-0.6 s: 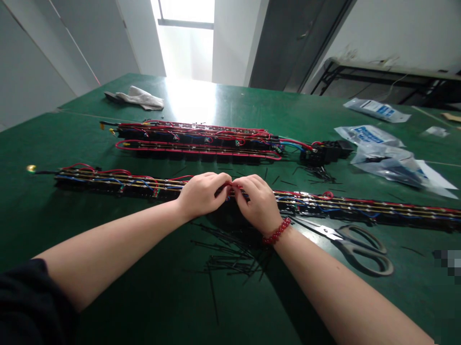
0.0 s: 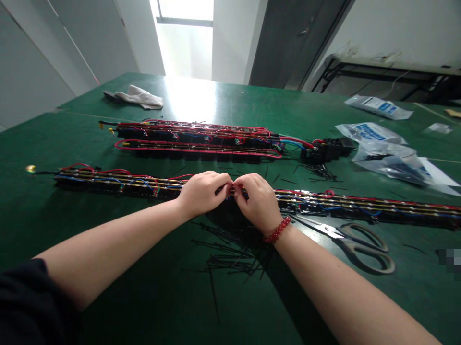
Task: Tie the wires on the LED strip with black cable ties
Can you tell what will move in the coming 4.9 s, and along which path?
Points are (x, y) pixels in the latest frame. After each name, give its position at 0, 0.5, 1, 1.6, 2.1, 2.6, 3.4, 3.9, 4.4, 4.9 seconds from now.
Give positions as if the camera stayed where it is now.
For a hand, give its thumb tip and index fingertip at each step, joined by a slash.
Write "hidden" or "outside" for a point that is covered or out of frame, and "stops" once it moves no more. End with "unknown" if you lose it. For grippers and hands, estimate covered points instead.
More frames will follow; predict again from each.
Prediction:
left hand: (227, 184)/(228, 186) (227, 184)/(228, 187) (227, 185)/(227, 187) (225, 185)/(227, 188) (223, 183)/(228, 187) (227, 180)/(227, 183) (226, 177)/(225, 180) (225, 175)/(225, 177) (233, 211)/(230, 210) (226, 219)/(223, 222)
right hand: (237, 185)/(235, 188) (240, 183)/(237, 186) (236, 185)/(232, 185) (241, 180)/(239, 182) (235, 186)/(231, 182) (235, 187)/(232, 186) (235, 186)/(228, 185) (234, 189)/(226, 181) (233, 189)/(226, 186) (233, 189)/(225, 185)

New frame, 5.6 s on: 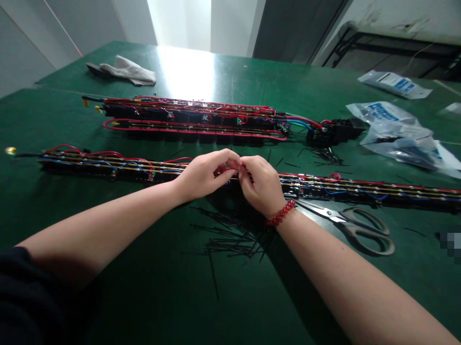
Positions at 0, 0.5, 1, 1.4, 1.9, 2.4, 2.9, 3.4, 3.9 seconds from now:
left hand: (231, 170)/(238, 166) (231, 165)/(235, 158) (232, 164)/(234, 157) (231, 161)/(233, 157) (229, 160)/(233, 157) (229, 162)/(234, 159) (229, 166)/(235, 159) (228, 164)/(234, 158) (229, 162)/(233, 155)

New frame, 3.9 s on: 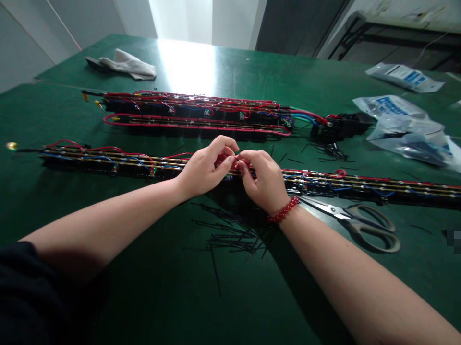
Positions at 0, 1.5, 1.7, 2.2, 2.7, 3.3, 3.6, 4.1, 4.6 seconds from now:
black cable tie: (236, 157) (237, 159) (238, 159) (238, 160) (241, 156) (249, 161) (244, 160) (236, 163) (238, 167)
left hand: (232, 158)/(236, 150) (232, 162)/(236, 158) (231, 165)/(236, 160) (230, 164)/(235, 160) (224, 159)/(234, 157) (221, 158)/(235, 155) (222, 158)/(235, 155) (222, 161)/(233, 160) (224, 182)/(228, 186)
right hand: (241, 164)/(234, 159) (241, 164)/(236, 165) (241, 165)/(237, 168) (242, 165)/(235, 165) (249, 155)/(246, 154) (251, 145)/(258, 143) (251, 145)/(258, 144) (242, 163)/(236, 162) (239, 164)/(237, 165)

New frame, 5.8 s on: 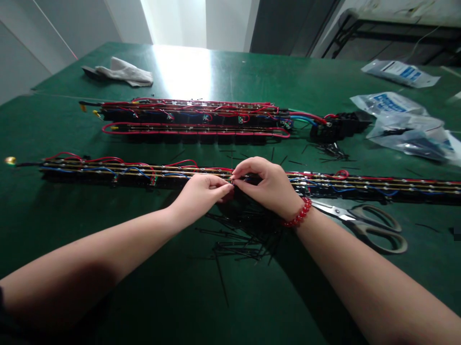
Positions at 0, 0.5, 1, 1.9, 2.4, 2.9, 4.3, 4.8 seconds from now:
black cable tie: (233, 183) (232, 183) (231, 181) (231, 186) (229, 188) (229, 188) (230, 195) (231, 193)
left hand: (234, 186)/(236, 192) (233, 185)/(235, 191) (231, 185)/(230, 192) (229, 189)/(229, 189) (225, 188)/(218, 197) (227, 189)/(217, 200) (228, 196)/(220, 206) (230, 198)/(223, 205)
right hand: (237, 178)/(234, 177) (237, 180)/(236, 182) (234, 180)/(229, 171) (236, 188)/(240, 180) (232, 188)/(227, 174) (230, 190)/(226, 175) (228, 184)/(224, 181) (230, 184)/(227, 185)

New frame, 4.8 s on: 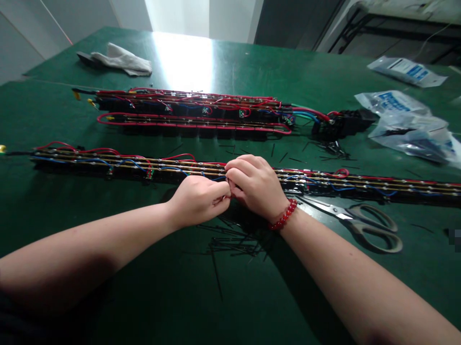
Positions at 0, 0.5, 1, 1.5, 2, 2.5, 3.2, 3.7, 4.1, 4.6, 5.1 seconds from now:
long black LED strip with colored wires: (238, 175) (238, 175) (238, 175) (239, 176) (252, 176) (252, 176) (269, 177) stops
left hand: (227, 193)/(220, 200) (224, 195)/(220, 200) (227, 197)/(220, 204) (233, 210)/(220, 216) (235, 211)/(221, 216) (235, 208)/(221, 214) (235, 210)/(223, 214) (229, 205)/(232, 201) (232, 204)/(230, 203) (230, 210)/(229, 210) (234, 217)/(233, 216)
right hand: (228, 179)/(225, 180) (231, 179)/(227, 180) (230, 178)/(223, 174) (231, 178)/(223, 163) (229, 183)/(226, 163) (228, 179)/(228, 167) (234, 181)/(230, 160) (237, 178)/(234, 159) (236, 178)/(233, 161) stops

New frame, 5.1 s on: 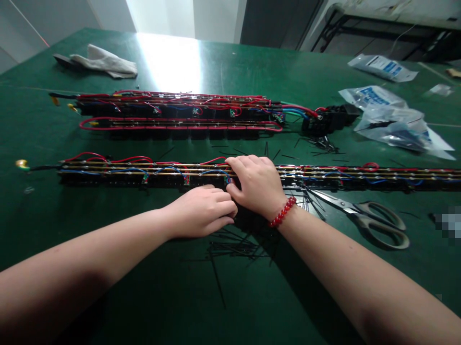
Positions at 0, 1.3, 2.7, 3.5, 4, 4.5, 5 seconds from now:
left hand: (232, 218)/(230, 217) (219, 179)/(222, 182) (219, 182)/(220, 183) (227, 200)/(225, 202) (231, 211)/(230, 212) stops
right hand: (230, 179)/(226, 164) (226, 181)/(222, 185) (233, 166)/(234, 168) (227, 176)/(227, 179) (244, 162)/(242, 160) (250, 157)/(248, 154) (237, 171)/(234, 174)

